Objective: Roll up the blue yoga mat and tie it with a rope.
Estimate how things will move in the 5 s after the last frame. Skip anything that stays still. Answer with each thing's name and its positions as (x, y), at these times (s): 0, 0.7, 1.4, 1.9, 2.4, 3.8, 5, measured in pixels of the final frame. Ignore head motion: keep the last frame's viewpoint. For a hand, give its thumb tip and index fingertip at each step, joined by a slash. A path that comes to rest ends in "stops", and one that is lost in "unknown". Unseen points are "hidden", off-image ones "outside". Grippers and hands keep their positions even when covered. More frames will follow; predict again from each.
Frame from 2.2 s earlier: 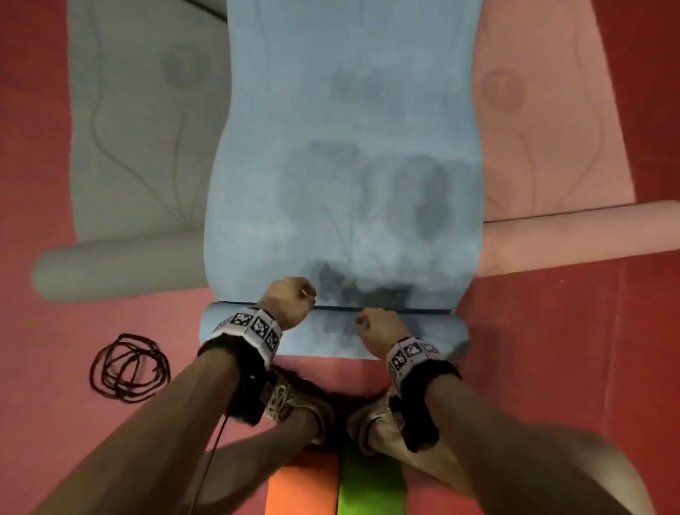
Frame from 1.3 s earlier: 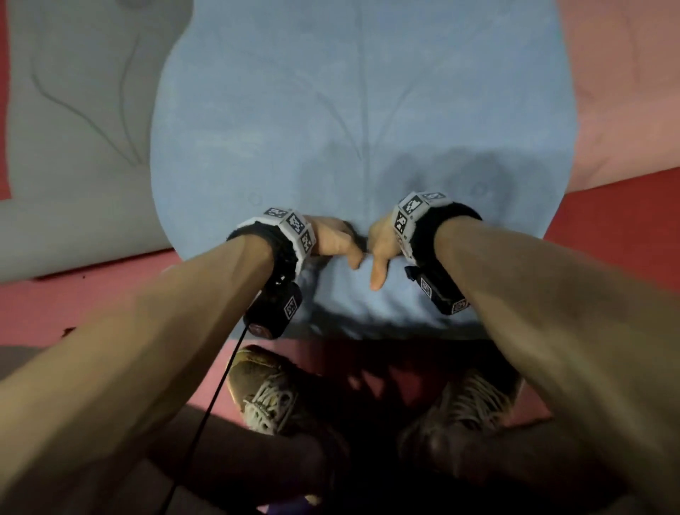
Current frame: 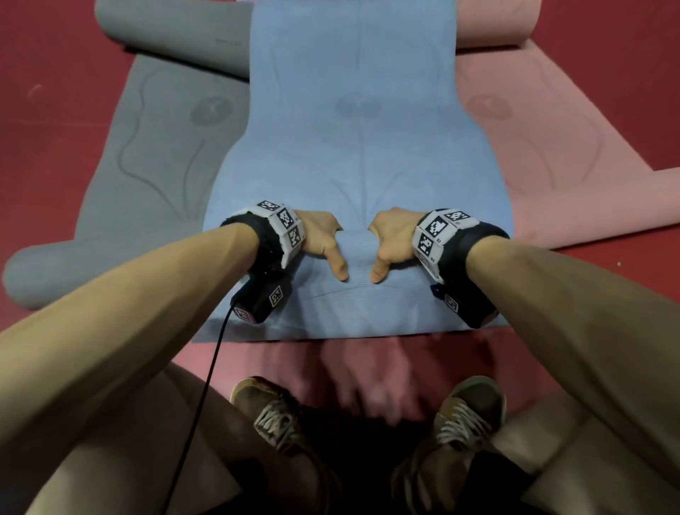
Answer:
blue yoga mat: (359, 159) (362, 168) (361, 192) (366, 204) (363, 197) (361, 190) (362, 197)
left hand: (345, 283)/(342, 264) (357, 301)/(353, 266) (332, 335)/(337, 316) (341, 354)/(346, 323) (348, 361)/(350, 320) (343, 364)/(355, 332) (343, 355)/(346, 313)
right hand: (374, 281)/(378, 257) (380, 301)/(388, 275) (376, 337)/(377, 304) (376, 354)/(374, 326) (373, 359)/(373, 333) (360, 369)/(361, 344) (386, 356)/(382, 333)

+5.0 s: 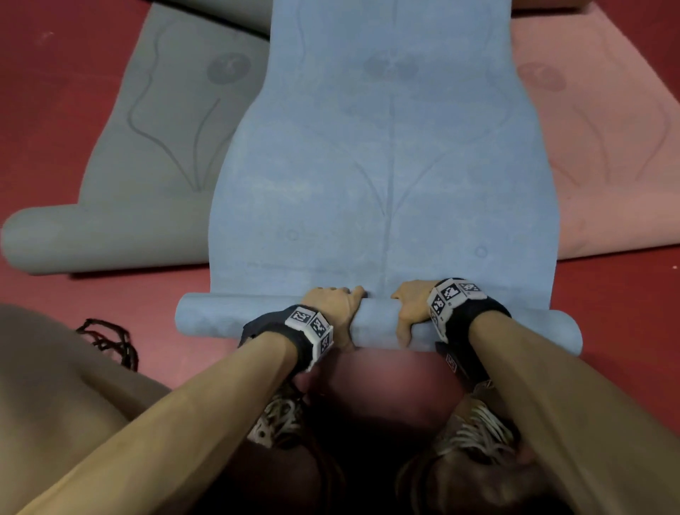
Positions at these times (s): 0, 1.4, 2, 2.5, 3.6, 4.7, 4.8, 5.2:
blue yoga mat: (388, 170) (387, 190) (388, 197) (382, 195) (386, 175) (388, 146) (389, 141) (394, 138)
left hand: (354, 344)/(361, 298) (346, 355)/(352, 307) (355, 340)/(357, 294) (351, 336)/(352, 305) (343, 305)/(347, 282) (344, 281)/(346, 254) (344, 280)/(348, 257) (353, 302)/(352, 259)
right hand: (402, 349)/(399, 323) (399, 359)/(391, 331) (394, 339)/(387, 305) (396, 331)/(391, 293) (398, 313)/(392, 281) (410, 282)/(402, 249) (413, 277)/(405, 251) (419, 298)/(403, 267)

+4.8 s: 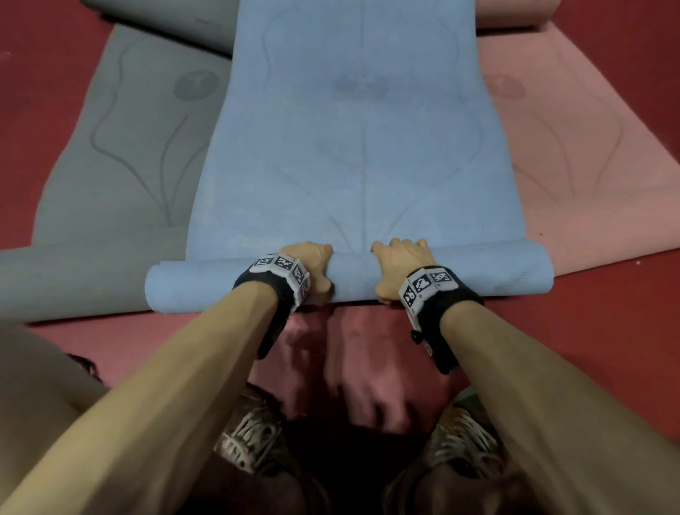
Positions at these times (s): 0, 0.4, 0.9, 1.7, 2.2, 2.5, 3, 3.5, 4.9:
blue yoga mat: (357, 154) (361, 151) (359, 147) (363, 154) (363, 147) (362, 146) (362, 116) (364, 122) (366, 140)
left hand: (320, 295)/(324, 271) (330, 317)/(328, 272) (325, 317)/(324, 279) (325, 297)/(326, 262) (319, 279)/(321, 246) (325, 284)/(323, 240) (314, 249)/(313, 212) (303, 289)/(311, 250) (332, 308)/(327, 261)
right hand: (389, 288)/(380, 261) (396, 309)/(379, 278) (383, 307)/(375, 261) (381, 288)/(370, 252) (375, 276)/(362, 237) (380, 270)/(363, 235) (382, 245)/(371, 208) (394, 286)/(377, 238) (387, 292)/(372, 256)

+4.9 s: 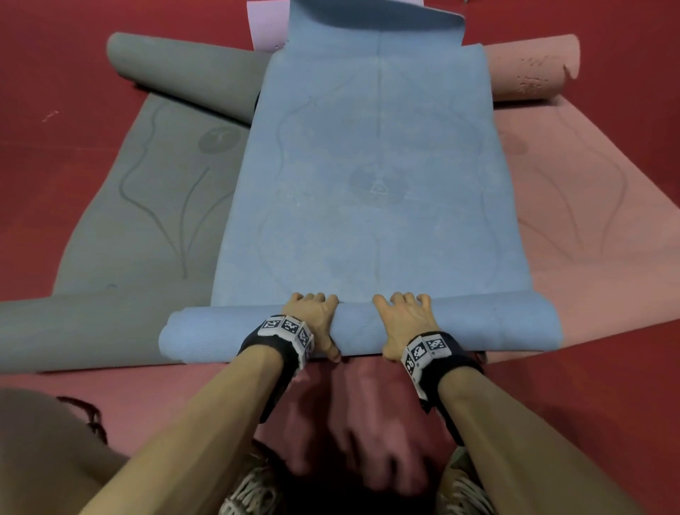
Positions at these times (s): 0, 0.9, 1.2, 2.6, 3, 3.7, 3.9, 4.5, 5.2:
blue yoga mat: (374, 196) (373, 188) (370, 186) (373, 213) (372, 208) (372, 206) (374, 200) (379, 220) (382, 210)
left hand: (339, 360)/(335, 310) (331, 341)/(329, 282) (325, 328)/(329, 286) (323, 360)/(323, 306) (322, 352)/(323, 310) (330, 337)/(326, 296) (328, 348)/(326, 283) (314, 370)/(325, 321) (337, 384)/(329, 313)
right hand: (394, 345)/(380, 307) (391, 325)/(375, 289) (397, 319)/(379, 286) (388, 359)/(374, 302) (384, 361)/(380, 293) (397, 343)/(385, 288) (393, 337)/(386, 290) (406, 370)/(389, 309) (395, 370)/(381, 319)

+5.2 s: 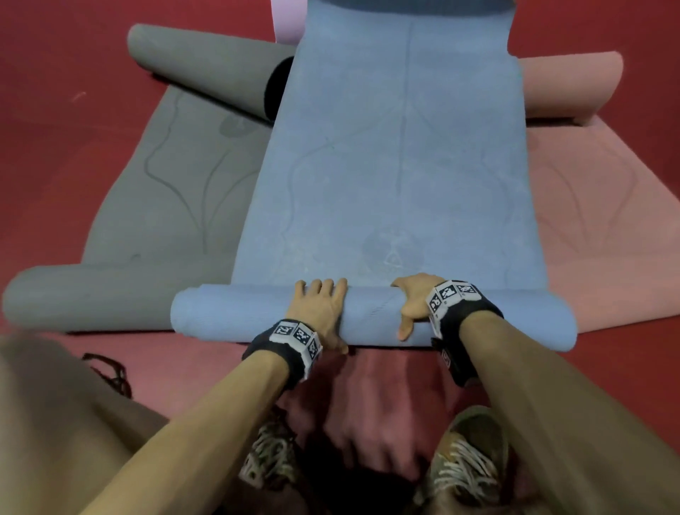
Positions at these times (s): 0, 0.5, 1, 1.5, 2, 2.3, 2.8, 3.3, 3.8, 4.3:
blue yoga mat: (395, 191) (392, 193) (392, 194) (399, 177) (394, 187) (397, 185) (392, 185) (392, 187) (397, 171) (401, 205)
left hand: (347, 352)/(341, 287) (344, 329)/(344, 289) (338, 320)/(338, 270) (323, 310)/(335, 268) (327, 343)/(341, 301) (340, 332)/(343, 276) (333, 314)/(342, 273) (334, 310)/(341, 260) (331, 299)/(342, 260) (341, 343)/(351, 298)
right hand: (401, 340)/(389, 295) (389, 335)/(389, 273) (386, 325)/(387, 259) (409, 309)/(398, 254) (391, 350)/(398, 291) (391, 331)/(390, 276) (391, 324)/(388, 260) (386, 313)/(383, 254) (402, 303)/(395, 246) (397, 348)/(390, 280)

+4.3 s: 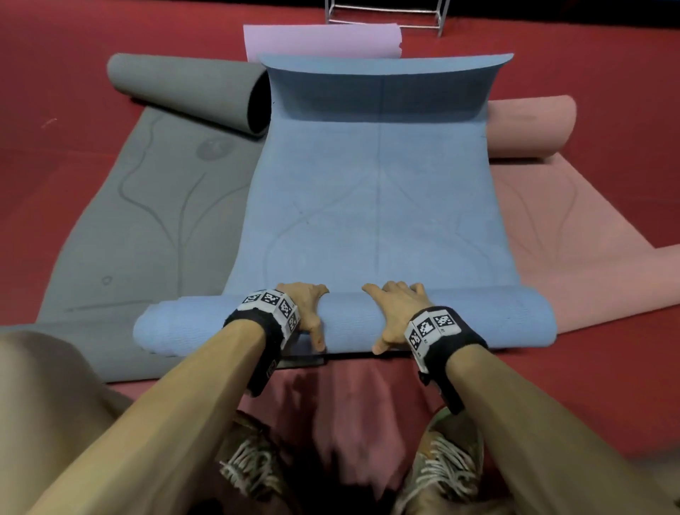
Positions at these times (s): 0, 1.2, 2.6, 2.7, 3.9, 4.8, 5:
blue yoga mat: (372, 218) (373, 199) (381, 241) (381, 241) (387, 236) (385, 222) (387, 220)
left hand: (322, 350)/(330, 307) (324, 323)/(328, 275) (337, 359)/(334, 305) (336, 365)/(332, 301) (338, 358)/(330, 312) (331, 331)/(326, 297) (333, 325)/(328, 278)
right hand: (375, 352)/(365, 288) (370, 324)/(360, 282) (392, 358)/(377, 303) (391, 348)/(375, 304) (383, 340)/(370, 291) (372, 337)/(364, 273) (372, 325)/(361, 272)

